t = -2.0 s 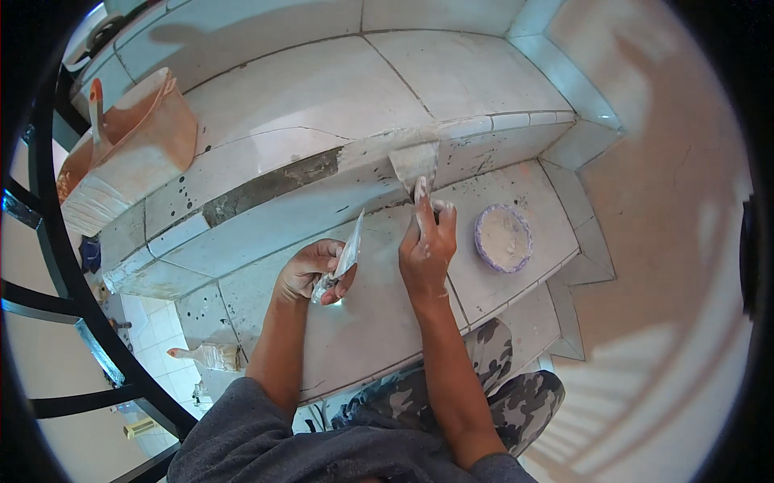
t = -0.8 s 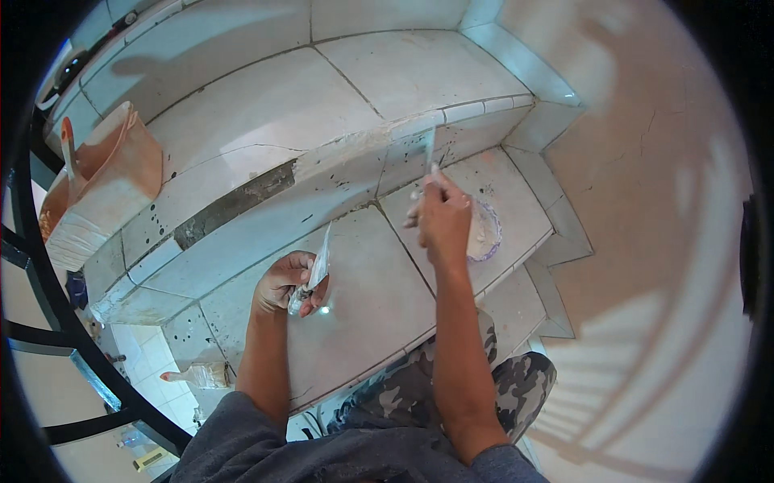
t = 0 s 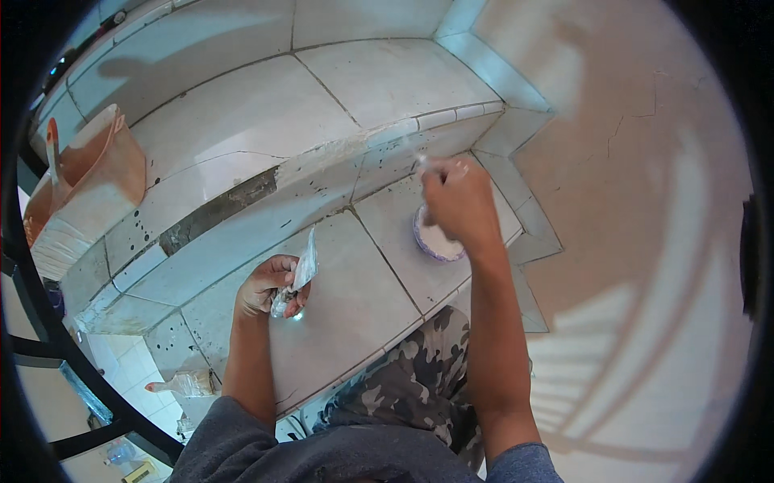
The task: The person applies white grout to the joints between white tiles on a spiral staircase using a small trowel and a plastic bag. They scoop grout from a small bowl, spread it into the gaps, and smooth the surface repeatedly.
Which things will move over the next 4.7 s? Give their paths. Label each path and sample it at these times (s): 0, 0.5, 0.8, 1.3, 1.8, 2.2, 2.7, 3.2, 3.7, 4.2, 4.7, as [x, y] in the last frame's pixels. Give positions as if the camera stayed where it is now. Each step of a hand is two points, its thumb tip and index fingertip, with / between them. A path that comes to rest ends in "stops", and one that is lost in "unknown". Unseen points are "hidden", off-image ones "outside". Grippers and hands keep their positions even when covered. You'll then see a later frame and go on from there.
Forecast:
putty knife with black and yellow handle: [422, 163] [431, 137] [388, 158] [371, 163] [405, 146] [449, 128] [430, 130] [391, 143] [364, 151] [320, 167] [367, 174]
right hand: [429, 171]/[425, 173] [424, 148]/[434, 153] [405, 164]/[407, 155] [382, 191]/[378, 167] [417, 177]/[411, 153] [456, 138]/[453, 129] [437, 138]/[434, 135] [402, 154]/[398, 146] [380, 172]/[374, 158] [339, 190]/[331, 171] [377, 198]/[372, 176]

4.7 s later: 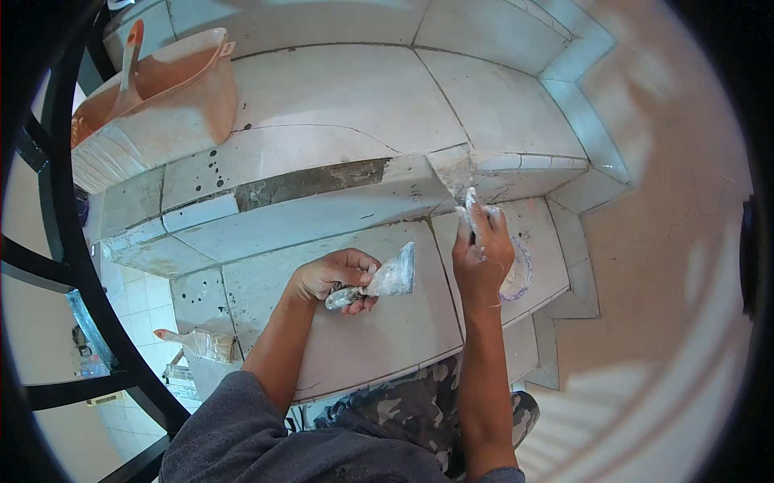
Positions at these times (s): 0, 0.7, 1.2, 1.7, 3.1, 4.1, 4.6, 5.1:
putty knife with worn grey handle: [373, 286] [371, 288] [373, 286] [372, 288] [370, 287] [325, 287] [206, 328] [135, 298]
putty knife with black and yellow handle: [463, 193] [457, 164] [447, 194] [445, 157] [446, 224] [410, 220] [381, 231] [394, 156]
left hand: [366, 277]/[373, 289] [367, 277]/[374, 290] [367, 278]/[373, 290] [367, 278]/[375, 290] [364, 277]/[373, 289] [321, 275]/[330, 287] [217, 337]/[225, 331] [139, 316]/[160, 307]
right hand: [465, 220]/[468, 198] [481, 179]/[477, 164] [449, 228]/[452, 206] [459, 179]/[462, 168] [444, 239]/[449, 233] [398, 233]/[388, 238] [375, 243]/[361, 245] [406, 172]/[406, 161]

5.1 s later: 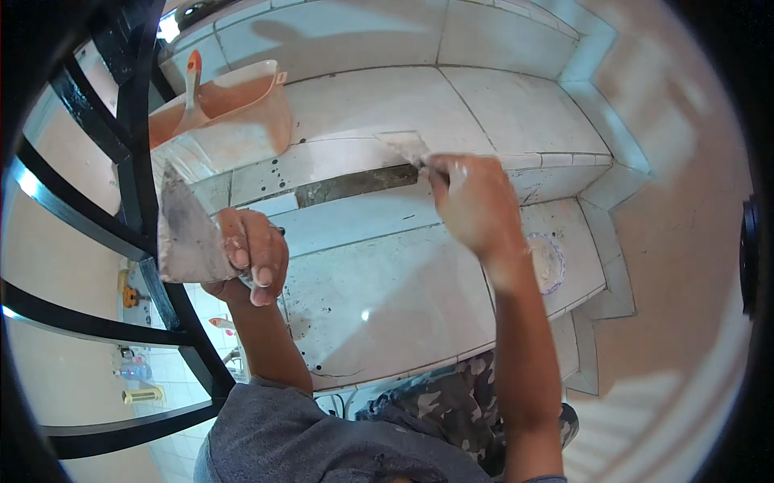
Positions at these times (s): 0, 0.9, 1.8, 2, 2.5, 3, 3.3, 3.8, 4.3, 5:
putty knife with worn grey handle: [215, 254] [217, 266] [287, 256] [441, 232] [503, 233] [504, 233] [503, 231] [504, 234] [508, 237] [506, 246]
putty knife with black and yellow handle: [423, 161] [403, 217] [490, 284] [583, 286] [557, 265] [539, 259] [526, 269] [526, 281] [526, 282] [521, 311]
small purple bowl of grout: [542, 263] [542, 263] [542, 263] [542, 263] [542, 263] [542, 263] [537, 265] [533, 273] [532, 280] [523, 294]
left hand: [216, 268]/[235, 262] [221, 270]/[234, 276] [297, 252]/[309, 257] [446, 245]/[441, 253] [513, 237]/[505, 247] [512, 240]/[508, 244] [512, 238]/[507, 242] [509, 241]/[506, 243] [513, 246]/[512, 247] [513, 258]/[515, 258]
right hand: [434, 173]/[434, 165] [403, 239]/[405, 216] [481, 284]/[487, 269] [575, 301]/[577, 289] [559, 274]/[558, 270] [532, 264]/[528, 263] [534, 275]/[530, 270] [533, 288]/[527, 282] [533, 291]/[527, 285] [534, 316]/[525, 312]

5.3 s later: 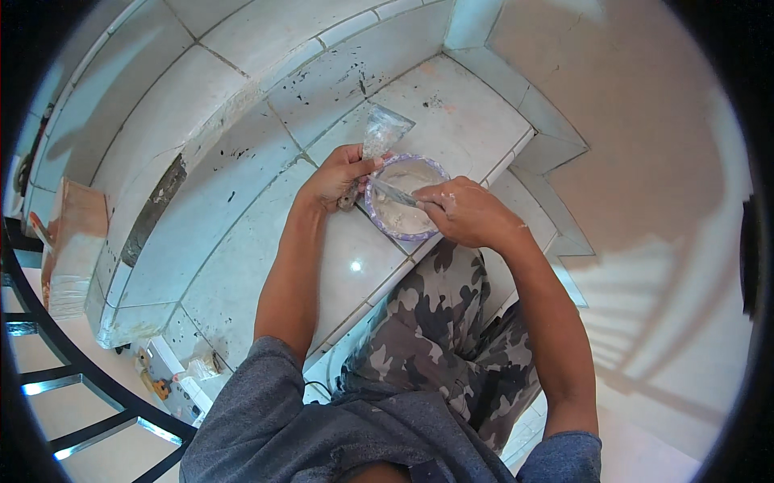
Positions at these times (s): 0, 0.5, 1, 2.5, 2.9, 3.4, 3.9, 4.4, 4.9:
putty knife with worn grey handle: [371, 151] [379, 153] [381, 155] [389, 162] [387, 164] [386, 167] [390, 168] [352, 181] [367, 178]
putty knife with black and yellow handle: [414, 202] [425, 207] [432, 208] [436, 239] [427, 220] [429, 250] [442, 253] [406, 231] [217, 184]
small purple bowl of grout: [409, 198] [412, 204] [412, 206] [417, 218] [414, 219] [411, 225] [411, 230] [398, 214] [398, 214]
left hand: [385, 163]/[392, 161] [390, 170]/[398, 167] [393, 170]/[401, 168] [398, 182]/[406, 180] [398, 182]/[407, 178] [397, 186]/[407, 182] [398, 187]/[407, 183] [370, 186]/[376, 186] [372, 188]/[378, 191]
right hand: [428, 206]/[422, 200] [436, 213]/[431, 208] [442, 210]/[439, 209] [452, 239]/[446, 235] [443, 226]/[436, 221] [451, 258]/[441, 247] [455, 258]/[444, 256] [420, 231]/[402, 237] [235, 208]/[226, 181]

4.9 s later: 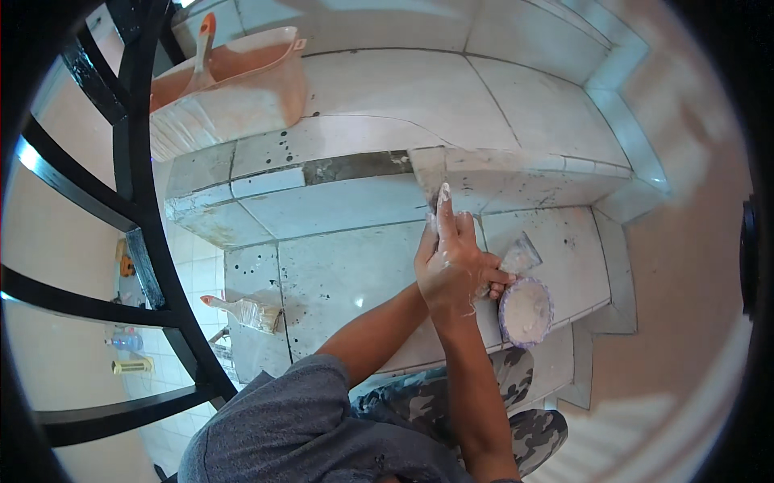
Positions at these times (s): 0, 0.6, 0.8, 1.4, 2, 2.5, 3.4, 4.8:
putty knife with worn grey handle: [507, 267] [506, 268] [510, 268] [529, 257] [479, 293] [507, 271] [469, 295] [509, 269]
putty knife with black and yellow handle: [437, 193] [408, 217] [429, 196] [443, 153] [469, 175] [483, 146] [473, 167] [548, 168]
right hand: [436, 223]/[447, 199] [408, 244]/[422, 212] [427, 226]/[439, 197] [452, 183]/[456, 163] [484, 194]/[485, 176] [517, 153]/[502, 146] [485, 209]/[482, 174] [546, 191]/[550, 176]

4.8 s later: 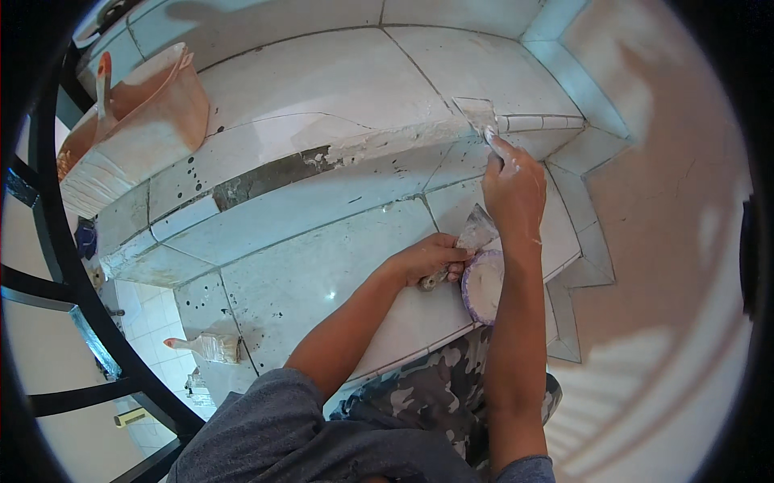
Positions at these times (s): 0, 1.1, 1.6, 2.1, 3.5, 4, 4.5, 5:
putty knife with worn grey handle: [464, 245] [439, 276] [460, 246] [431, 281] [464, 256] [480, 243] [476, 256] [478, 262]
putty knife with black and yellow handle: [489, 132] [473, 151] [497, 145] [448, 169] [403, 196] [459, 191] [445, 162] [431, 194]
left hand: [472, 253]/[468, 261] [469, 252]/[470, 258] [471, 252]/[468, 262] [467, 243]/[465, 250] [470, 268]/[456, 275] [473, 263]/[467, 271] [474, 271]/[464, 273] [460, 286]/[458, 282]
right hand: [490, 157]/[492, 140] [476, 174]/[485, 152] [505, 168]/[503, 151] [453, 193]/[456, 171] [396, 221]/[401, 201] [469, 199]/[457, 191] [446, 158]/[435, 164] [442, 195]/[431, 199]

